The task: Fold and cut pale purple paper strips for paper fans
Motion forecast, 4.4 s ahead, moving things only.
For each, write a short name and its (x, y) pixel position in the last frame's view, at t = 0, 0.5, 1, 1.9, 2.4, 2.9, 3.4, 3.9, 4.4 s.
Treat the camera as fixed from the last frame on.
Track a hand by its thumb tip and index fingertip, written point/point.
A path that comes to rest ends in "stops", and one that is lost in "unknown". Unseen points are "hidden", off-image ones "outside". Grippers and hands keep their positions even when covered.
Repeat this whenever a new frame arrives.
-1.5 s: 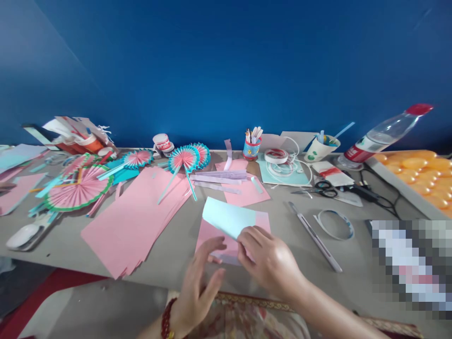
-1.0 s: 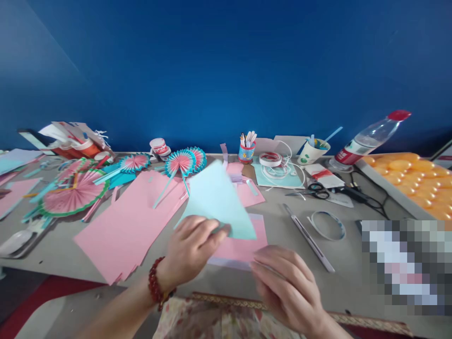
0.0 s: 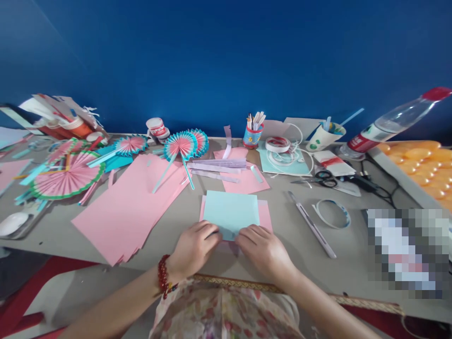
left hand: (219, 239)/(223, 240) (219, 237)/(221, 242) (205, 226)/(206, 229) (205, 228)/(203, 230) stops
right hand: (239, 241)/(239, 246) (236, 240)/(237, 246) (237, 230)/(237, 235) (237, 230)/(236, 232) (240, 232)/(240, 237) stops

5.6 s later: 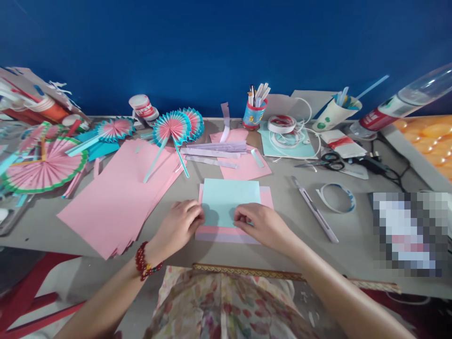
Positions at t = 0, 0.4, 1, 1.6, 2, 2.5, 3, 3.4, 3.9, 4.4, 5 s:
left hand: (202, 217)/(201, 222) (202, 217)/(201, 221) (202, 217)/(201, 221) (200, 219)/(215, 217) (201, 234)/(220, 229) (230, 273)/(233, 224) (234, 281)/(239, 227) unknown
right hand: (240, 222)/(239, 224) (241, 223)/(239, 225) (240, 223)/(239, 224) (240, 226)/(226, 225) (243, 228)/(227, 226) (239, 230)/(233, 230) (256, 222)/(251, 220) (257, 221)/(258, 226) (258, 223)/(256, 224) (259, 239)/(248, 227) (249, 251)/(243, 225)

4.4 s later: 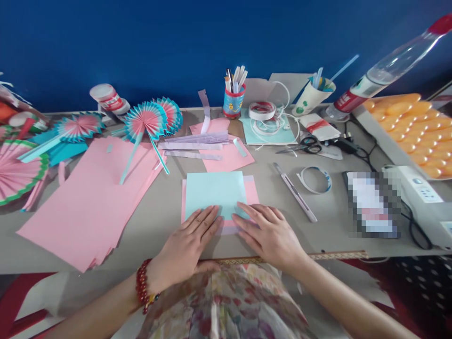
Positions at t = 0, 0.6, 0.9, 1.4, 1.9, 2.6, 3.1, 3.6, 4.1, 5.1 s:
light blue paper sheet: (215, 195) (216, 196) (215, 197) (215, 195) (208, 199) (208, 202) (217, 196) stops
left hand: (223, 270)/(225, 220) (223, 269)/(224, 220) (203, 261)/(202, 218) (181, 246)/(180, 217) (206, 235)/(210, 217) (209, 226)/(215, 218) (197, 220)/(200, 220) (194, 210)/(192, 214) stops
right hand: (244, 229)/(233, 218) (235, 241)/(228, 217) (249, 237)/(241, 218) (226, 219)/(225, 222) (220, 230)/(209, 226) (232, 237)/(224, 228) (232, 218)/(231, 223) (222, 208)/(223, 211) stops

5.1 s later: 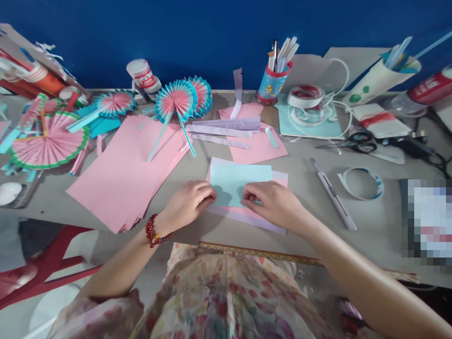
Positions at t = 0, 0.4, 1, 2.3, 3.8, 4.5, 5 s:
left hand: (215, 197)/(214, 202) (215, 198)/(214, 202) (215, 198)/(215, 202) (215, 198)/(214, 202) (223, 212)/(227, 210) stops
right hand: (247, 199)/(249, 202) (246, 199)/(249, 202) (247, 200)/(251, 205) (246, 200)/(252, 204) (265, 200)/(274, 208) stops

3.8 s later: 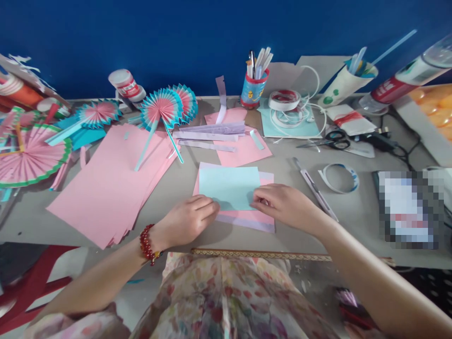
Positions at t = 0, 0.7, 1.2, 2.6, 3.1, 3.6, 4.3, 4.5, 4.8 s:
light blue paper sheet: (229, 187) (229, 187) (228, 188) (231, 188) (230, 186) (232, 188) (226, 185) (223, 181) (247, 209)
left hand: (213, 217)/(218, 214) (210, 216)/(220, 213) (210, 216)/(220, 211) (209, 218)/(220, 212) (227, 238)/(228, 207) (205, 240)/(205, 206) (190, 236)/(200, 224) (222, 225)/(222, 205) (208, 212)/(227, 205)
right hand: (254, 201)/(262, 208) (255, 201)/(265, 208) (255, 203)/(263, 208) (276, 227)/(273, 203) (244, 229)/(244, 205) (267, 228)/(267, 203) (239, 207)/(235, 204) (237, 214)/(232, 208) (247, 230)/(236, 230)

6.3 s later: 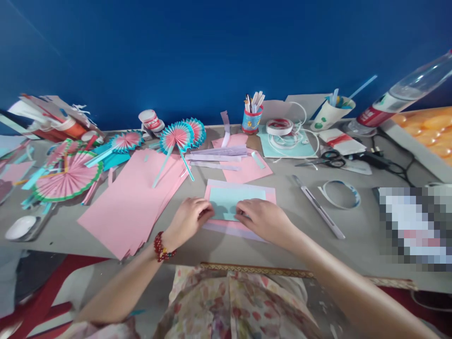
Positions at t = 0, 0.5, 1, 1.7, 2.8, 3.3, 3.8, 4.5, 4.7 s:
left hand: (215, 211)/(212, 216) (214, 211)/(210, 216) (215, 213)/(211, 216) (215, 213)/(211, 215) (214, 212)/(211, 216) (214, 212)/(211, 216) (214, 212)/(211, 216) (213, 215)/(221, 215) (219, 223)/(229, 222)

